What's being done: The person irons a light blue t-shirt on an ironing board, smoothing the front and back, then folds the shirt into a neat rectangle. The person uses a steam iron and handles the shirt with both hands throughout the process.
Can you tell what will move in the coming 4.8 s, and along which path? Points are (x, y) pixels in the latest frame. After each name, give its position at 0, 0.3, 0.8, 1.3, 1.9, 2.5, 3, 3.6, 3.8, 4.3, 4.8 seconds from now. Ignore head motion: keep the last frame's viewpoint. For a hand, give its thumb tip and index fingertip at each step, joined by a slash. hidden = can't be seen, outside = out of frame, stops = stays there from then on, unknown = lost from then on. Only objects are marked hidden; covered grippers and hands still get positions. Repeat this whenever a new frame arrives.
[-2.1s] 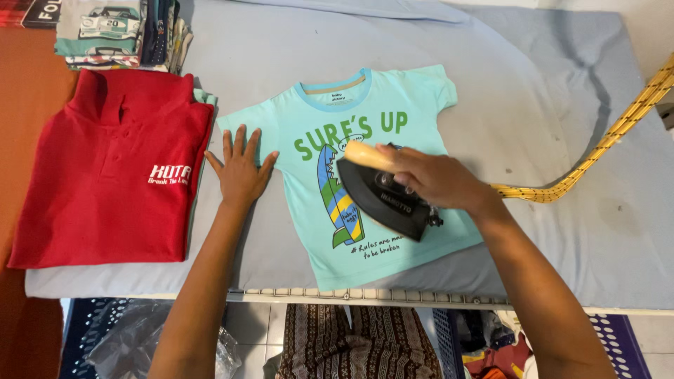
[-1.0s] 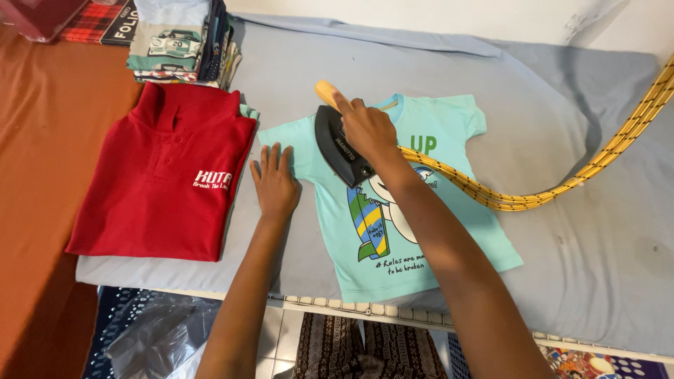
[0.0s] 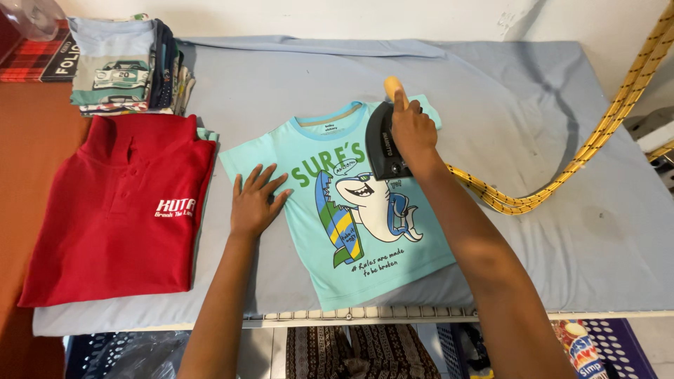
black steam iron with wooden handle: (392, 139) (415, 179) (423, 185) (419, 239) (407, 221) (361, 195) (330, 180) (425, 211) (469, 206) (530, 195) (530, 195)
light blue shark-print t-shirt: (354, 202) (355, 201) (357, 198) (354, 201) (354, 198) (353, 201) (355, 202) (351, 199) (350, 200) (346, 205) (366, 183)
left hand: (289, 192)/(285, 176) (286, 198)/(285, 178) (343, 214)/(319, 185) (331, 227)/(307, 196) (331, 226)/(306, 197) (321, 222)/(296, 199) (300, 217)/(274, 198) (292, 226)/(281, 200) (293, 230)/(282, 195) (396, 129)/(383, 88) (354, 118)/(356, 109)
right hand: (403, 116)/(402, 88) (431, 160)/(432, 132) (429, 167)/(422, 136) (430, 226)/(414, 203) (415, 208)/(396, 190) (362, 182)/(346, 155) (325, 169)/(305, 139) (434, 196)/(431, 166) (483, 194)/(483, 161) (460, 216)/(473, 182) (475, 198)/(486, 196)

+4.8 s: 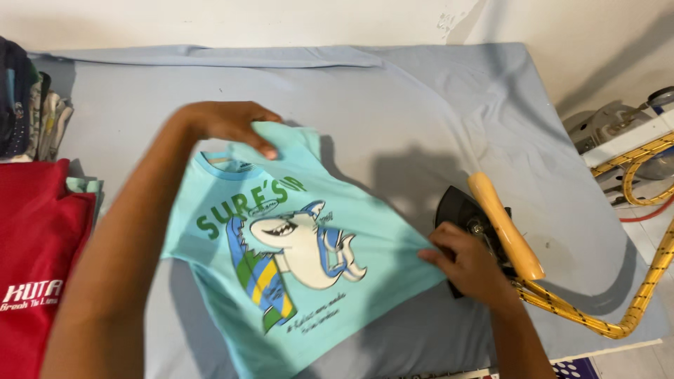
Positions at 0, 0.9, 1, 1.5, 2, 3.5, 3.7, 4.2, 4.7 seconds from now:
light blue shark-print t-shirt: (290, 242) (235, 109) (264, 153) (288, 230) (279, 234) (305, 236) (307, 235) (278, 223) (289, 228)
left hand: (270, 160)/(278, 142) (70, 146)/(32, 137) (112, 200)/(88, 190) (172, 338)/(175, 293) (170, 366)/(210, 350) (298, 145)/(286, 147) (300, 148)/(289, 139) (390, 191)/(389, 158) (396, 202)/(392, 170)
right hand: (421, 256)/(433, 250) (429, 177)/(418, 168) (414, 221)/(405, 213) (401, 320)/(397, 304) (391, 321)/(388, 312) (392, 150)/(402, 152) (395, 150)/(405, 151) (358, 289)/(375, 244) (443, 269)/(465, 240)

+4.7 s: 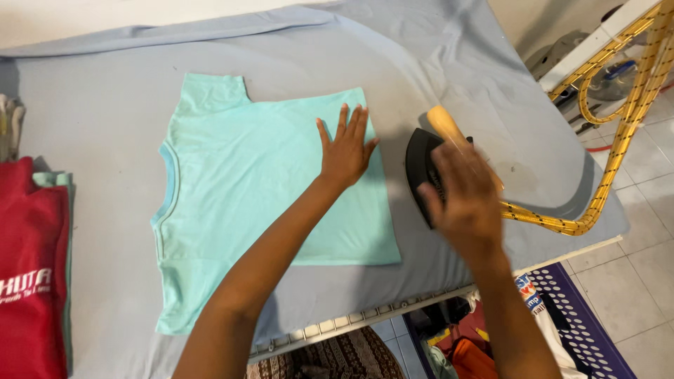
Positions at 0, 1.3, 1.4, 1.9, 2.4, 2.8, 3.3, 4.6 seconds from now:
black steam iron with wooden handle: (442, 168) (325, 195) (323, 197) (360, 147) (358, 138) (353, 121) (319, 127) (261, 139)
light blue shark-print t-shirt: (274, 184) (265, 175) (267, 177) (284, 187) (285, 183) (282, 184) (278, 185) (300, 198)
left hand: (374, 145)/(366, 112) (223, 212)/(204, 175) (222, 214)/(202, 179) (229, 221)/(209, 186) (211, 202)/(204, 186) (192, 161)/(185, 134) (193, 157)/(183, 131) (220, 80)/(196, 74)
right hand: (421, 193)/(438, 161) (317, 180)/(335, 155) (315, 180)/(326, 152) (362, 119)/(380, 117) (353, 117)/(356, 94) (342, 100)/(352, 75) (308, 106)/(317, 87) (248, 115)/(263, 93)

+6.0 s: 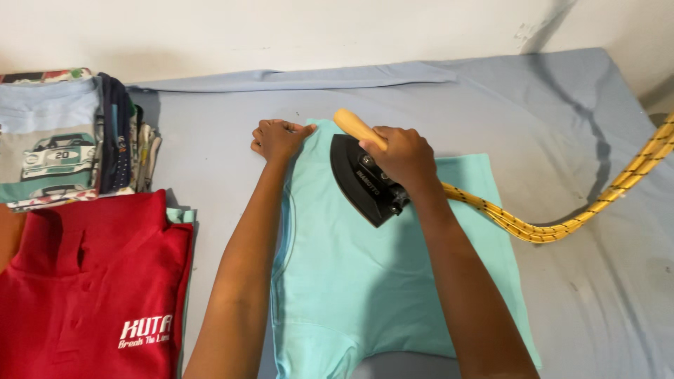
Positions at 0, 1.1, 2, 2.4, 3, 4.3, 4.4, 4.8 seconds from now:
black steam iron with wooden handle: (369, 173) (356, 160) (353, 202) (340, 194) (349, 264) (340, 284) (340, 287) (349, 319)
light blue shark-print t-shirt: (392, 258) (388, 257) (384, 259) (386, 255) (379, 254) (396, 276) (397, 280) (393, 276)
left hand: (312, 131)/(299, 136) (289, 189)/(273, 188) (286, 190)/(275, 191) (287, 195)/(276, 188) (280, 199)/(278, 190) outside/(316, 368) outside outside
right hand: (362, 143)/(371, 134) (342, 131)/(348, 115) (344, 183)/(351, 173) (330, 172)/(345, 163) (363, 253)/(351, 228) (355, 263)/(342, 244) (355, 263)/(341, 245) (373, 304)/(350, 289)

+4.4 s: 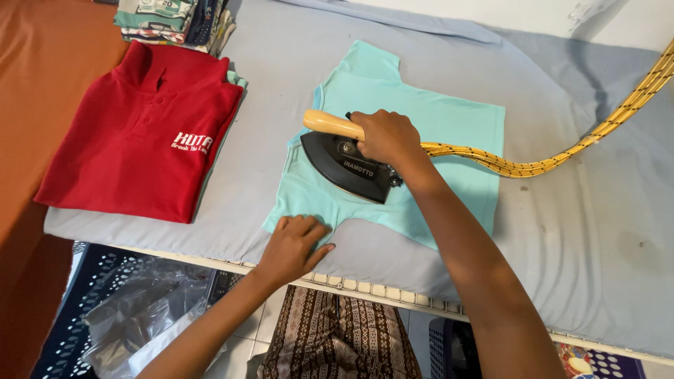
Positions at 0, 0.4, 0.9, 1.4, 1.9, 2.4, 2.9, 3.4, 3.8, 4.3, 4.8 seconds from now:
black steam iron with wooden handle: (348, 158) (348, 175) (337, 202) (369, 148) (420, 142) (426, 146) (425, 190) (481, 195) (478, 191) (497, 181) (470, 211)
light blue shark-print t-shirt: (393, 156) (390, 152) (385, 149) (385, 154) (380, 153) (388, 157) (393, 140) (397, 151) (395, 143) (398, 140) (394, 149)
left hand: (330, 240)/(325, 229) (280, 204)/(264, 212) (274, 212)/(265, 207) (264, 219)/(266, 214) (402, 238)/(405, 226) (443, 254)/(445, 245) (359, 135)/(340, 99) (366, 163)/(348, 125) (365, 159)/(345, 122) (359, 158)/(346, 121) (350, 124)/(345, 109)
right hand: (364, 141)/(358, 124) (369, 165)/(355, 153) (355, 187)/(339, 175) (387, 131)/(381, 111) (436, 131)/(438, 109) (442, 137)/(439, 120) (448, 182)/(439, 167) (503, 189)/(519, 168) (492, 177)/(509, 149) (504, 171)/(527, 146) (476, 209)/(485, 196)

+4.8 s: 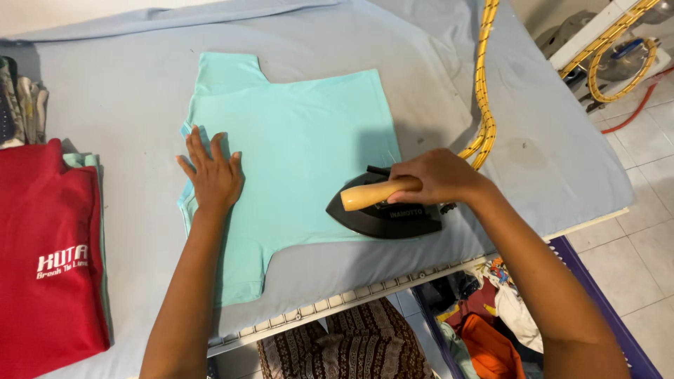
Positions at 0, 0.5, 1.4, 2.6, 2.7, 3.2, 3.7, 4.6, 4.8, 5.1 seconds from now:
black steam iron with wooden handle: (386, 205) (379, 147) (369, 123) (323, 126) (318, 116) (292, 140) (264, 132) (244, 171) (247, 202) (262, 226)
light blue shark-print t-shirt: (295, 163) (296, 162) (294, 168) (294, 176) (292, 176) (294, 179) (286, 180) (290, 177) stops
left hand: (238, 154)/(226, 140) (237, 159)/(218, 133) (201, 160)/(199, 140) (190, 167)/(187, 150) (190, 167)/(187, 151) (188, 167)/(185, 150) (174, 164)/(178, 148) (150, 160)/(164, 147) (140, 164)/(163, 148) (189, 168)/(195, 153)
right hand: (391, 203)/(394, 184) (382, 118)/(405, 125) (368, 104)/(386, 96) (316, 106)/(336, 95) (309, 97)/(330, 85) (280, 121)/(301, 109) (246, 113)/(271, 103) (220, 155)/(244, 140) (220, 194)/(243, 175) (243, 225)/(262, 204)

